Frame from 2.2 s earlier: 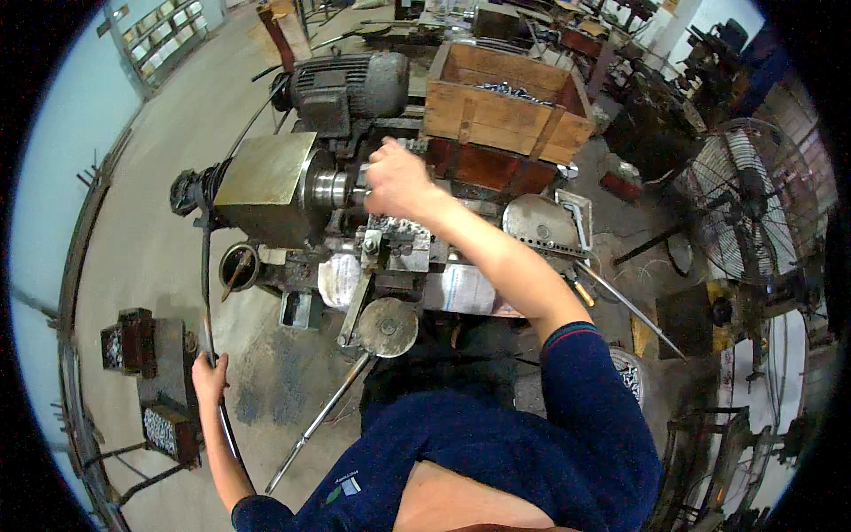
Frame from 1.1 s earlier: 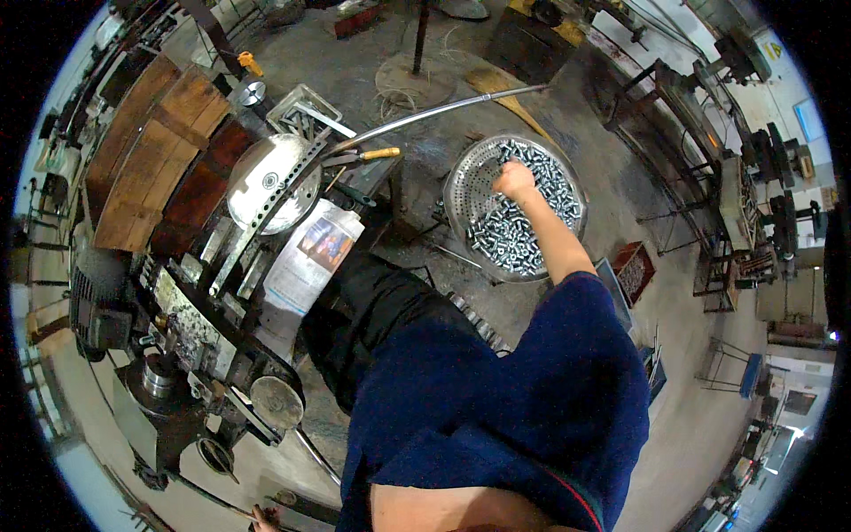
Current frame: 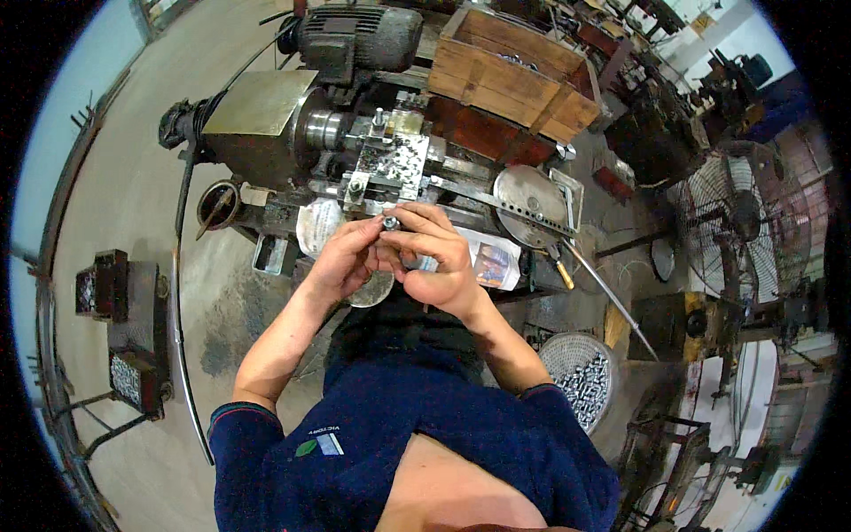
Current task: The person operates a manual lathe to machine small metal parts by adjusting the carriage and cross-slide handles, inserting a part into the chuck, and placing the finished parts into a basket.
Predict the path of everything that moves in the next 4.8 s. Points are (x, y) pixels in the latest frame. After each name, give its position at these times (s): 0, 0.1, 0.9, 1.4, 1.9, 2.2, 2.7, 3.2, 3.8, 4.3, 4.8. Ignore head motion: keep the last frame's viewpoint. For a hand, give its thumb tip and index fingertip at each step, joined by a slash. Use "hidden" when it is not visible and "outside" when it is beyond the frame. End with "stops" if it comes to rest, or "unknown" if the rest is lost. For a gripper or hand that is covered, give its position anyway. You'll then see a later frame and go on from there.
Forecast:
long curved collet lever: (175, 286) (175, 286) (175, 286) (175, 286) (175, 298) (176, 301) (144, 262) (151, 266) stops
cross-slide lever with round hub: (286, 360) (286, 360) (286, 360) (286, 360) (286, 360) (286, 360) (286, 360) (286, 360) (290, 355) (300, 343) (295, 349)
carriage feed lever with large disc: (612, 295) (612, 295) (612, 295) (612, 295) hidden hidden hidden (610, 290) (576, 347) (538, 356) (602, 313)
small metal part: (391, 222) (389, 223) (375, 226) (357, 139) (363, 141) (369, 142) (369, 137) (344, 139) stops
left hand: (377, 219)/(401, 232) (370, 221)/(395, 230) (353, 227)/(351, 236) (177, 306)/(164, 298) (192, 307)/(182, 313) (180, 312)/(172, 316) (149, 275)/(142, 271) (254, 262)/(250, 256) (311, 344)/(309, 333) (321, 343)/(317, 338) (323, 347)/(319, 343)
right hand: (406, 273)/(389, 235) (405, 272)/(386, 235) (382, 253)/(365, 233) (362, 151)/(363, 141) (359, 151)/(361, 142) (356, 151)/(363, 140) (363, 150)/(362, 134) (566, 253)/(569, 235) (571, 362)/(581, 360) (527, 378)/(537, 379) (602, 323)/(613, 324)

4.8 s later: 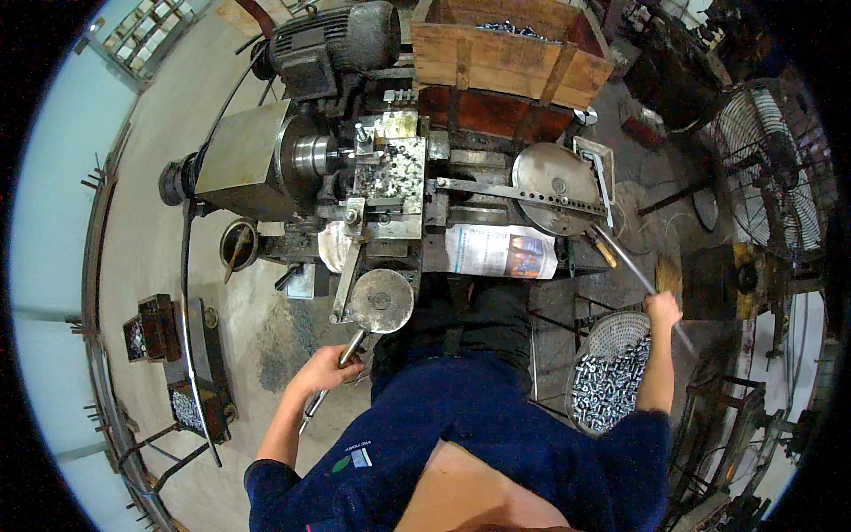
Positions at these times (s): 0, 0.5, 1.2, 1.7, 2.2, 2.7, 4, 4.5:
long curved collet lever: (185, 319) (185, 319) (185, 319) (198, 317) (203, 307) (197, 281) (206, 342) (206, 342)
carriage feed lever with large disc: (649, 289) (655, 272) stops
small metal part: hidden hidden hidden hidden hidden hidden (418, 271) (374, 261)
left hand: (360, 369)/(357, 364) (289, 288)/(278, 284) (291, 292)/(282, 289) (207, 326)/(201, 338) (224, 325)/(224, 329) (209, 326)/(215, 327) (326, 256)/(340, 257) (363, 254)/(370, 277)
right hand: (650, 299)/(661, 299) (576, 317)/(589, 296) (507, 223)/(500, 191) (349, 180)/(348, 173) (427, 94)/(437, 78) (536, 270)/(543, 249) (446, 315)/(426, 289) (388, 309)/(374, 284)

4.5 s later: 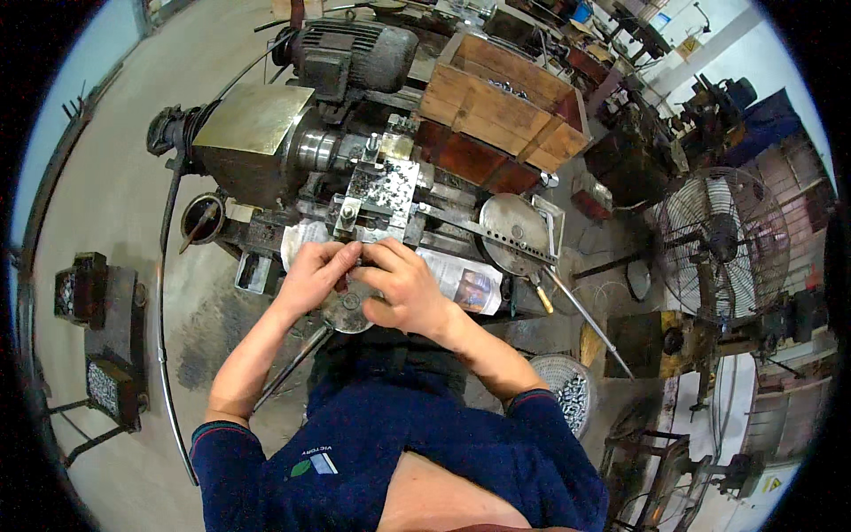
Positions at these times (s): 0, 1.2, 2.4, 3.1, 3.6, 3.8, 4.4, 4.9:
long curved collet lever: (161, 313) (160, 304) (140, 272) stops
carriage feed lever with large disc: (590, 321) hidden (593, 323) (525, 376) (529, 373) (571, 349) (592, 322) (592, 322)
short black switch handle: hidden hidden (234, 259) (256, 265) (256, 265) (256, 265) (254, 262) (233, 273)
small metal part: (360, 258) (343, 156) stops
left hand: (358, 247)/(354, 272) (175, 321)/(164, 326) (231, 275)/(230, 269) (310, 362)/(304, 358) (304, 366)/(299, 361) (279, 339)/(281, 328) (256, 272)/(244, 279) (234, 278)/(224, 270)
right hand: (369, 303)/(362, 276) (342, 174)/(348, 164) (562, 306)/(570, 289) (517, 395)/(526, 396) (521, 390)/(530, 392) (568, 360)/(577, 361) (537, 353)/(551, 338) (458, 233)/(458, 202)

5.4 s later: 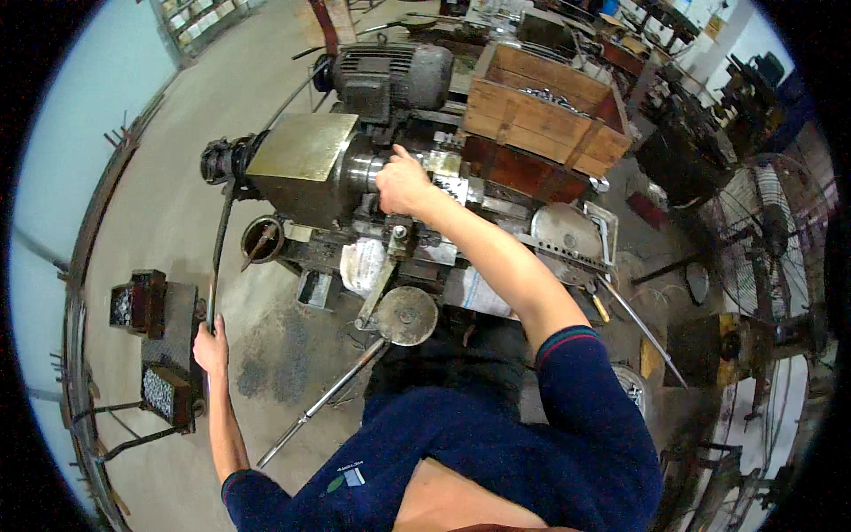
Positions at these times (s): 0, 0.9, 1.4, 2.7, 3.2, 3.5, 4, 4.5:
long curved collet lever: (211, 313) (221, 267) (224, 251) (218, 330) (218, 330) (218, 330) (221, 325) (178, 295)
small metal part: hidden hidden hidden (422, 289) (399, 217) (395, 176) stops
left hand: (211, 318)/(204, 330) (225, 295)/(225, 298) (230, 289)/(229, 293) (414, 286)/(410, 299) (319, 262)/(318, 236) (212, 322)/(201, 305) (230, 342)/(220, 340) (181, 310)/(173, 302)
right hand: (391, 202)/(390, 194) (520, 222)/(526, 183) (594, 405)/(599, 408) (432, 328)/(422, 301) (401, 230)/(397, 215) (398, 202)/(402, 191) stops

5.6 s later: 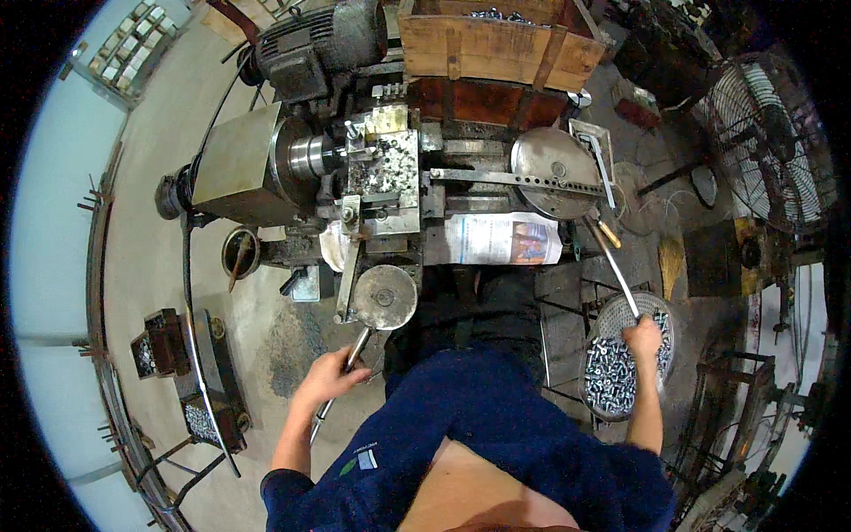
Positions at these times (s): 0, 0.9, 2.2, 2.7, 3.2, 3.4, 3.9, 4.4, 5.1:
long curved collet lever: (189, 326) (189, 326) (189, 326) (193, 325) (209, 322) (207, 306) (217, 293) (225, 290) (207, 362)
carriage feed lever with large disc: (636, 314) (623, 316) (664, 253) stops
small metal part: (334, 154) (334, 154) (334, 154) (323, 156) (357, 128) outside hidden hidden hidden
left hand: (361, 369)/(359, 357) (365, 364)/(362, 356) (305, 288)/(295, 286) (194, 340)/(196, 351) (229, 333)/(228, 338) (227, 322)/(228, 326) (234, 325)/(236, 326) (229, 341)/(238, 339) (290, 270)/(297, 260)
right hand: (631, 329)/(642, 325) (620, 333)/(632, 336) (501, 214)/(499, 185) (336, 182)/(335, 175) (365, 138)/(365, 114) (440, 49)/(436, 8) (590, 313)/(602, 300) (622, 337)/(629, 333) (514, 298)/(502, 257)

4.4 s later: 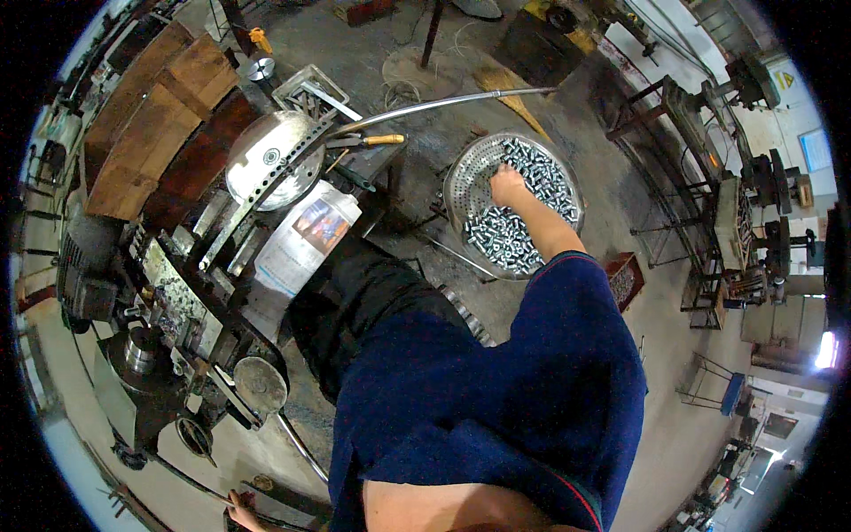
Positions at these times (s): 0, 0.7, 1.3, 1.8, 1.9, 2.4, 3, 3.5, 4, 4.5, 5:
long curved collet lever: (199, 485) outside outside outside outside outside outside (243, 521) (234, 517) stops
carriage feed lever with large disc: (449, 101) (449, 101) (449, 101) (449, 101) (449, 101) (449, 101) (449, 101) (449, 101) (449, 101) (436, 101) (474, 169)
lathe carriage with tool slide: (175, 295) (175, 295) (175, 295) (175, 295) (175, 295) (175, 295) (175, 295) (175, 295) (175, 295) (175, 295) (167, 325)
small metal part: hidden (266, 294) (202, 404) (181, 409) (180, 408) (178, 401) (151, 325) (153, 329) (147, 342) stops
left hand: (237, 510)/(242, 501) (198, 442)/(199, 429) (199, 406)/(219, 405) (177, 411)/(198, 410) (176, 410)/(196, 408) (172, 403)/(194, 400) (252, 524)/(244, 523) (264, 521)/(261, 523) (237, 487)/(229, 487) (246, 429)/(242, 427) (326, 438)/(315, 431)
right hand: (496, 192)/(499, 182) (320, 305)/(280, 288) (244, 412)/(210, 415) (209, 416)/(197, 418) (208, 415)/(195, 417) (203, 409)/(191, 410) (173, 332)/(165, 323) (173, 335)/(165, 326) (174, 324)/(154, 321) (389, 128)/(374, 108) (485, 194)/(490, 182)

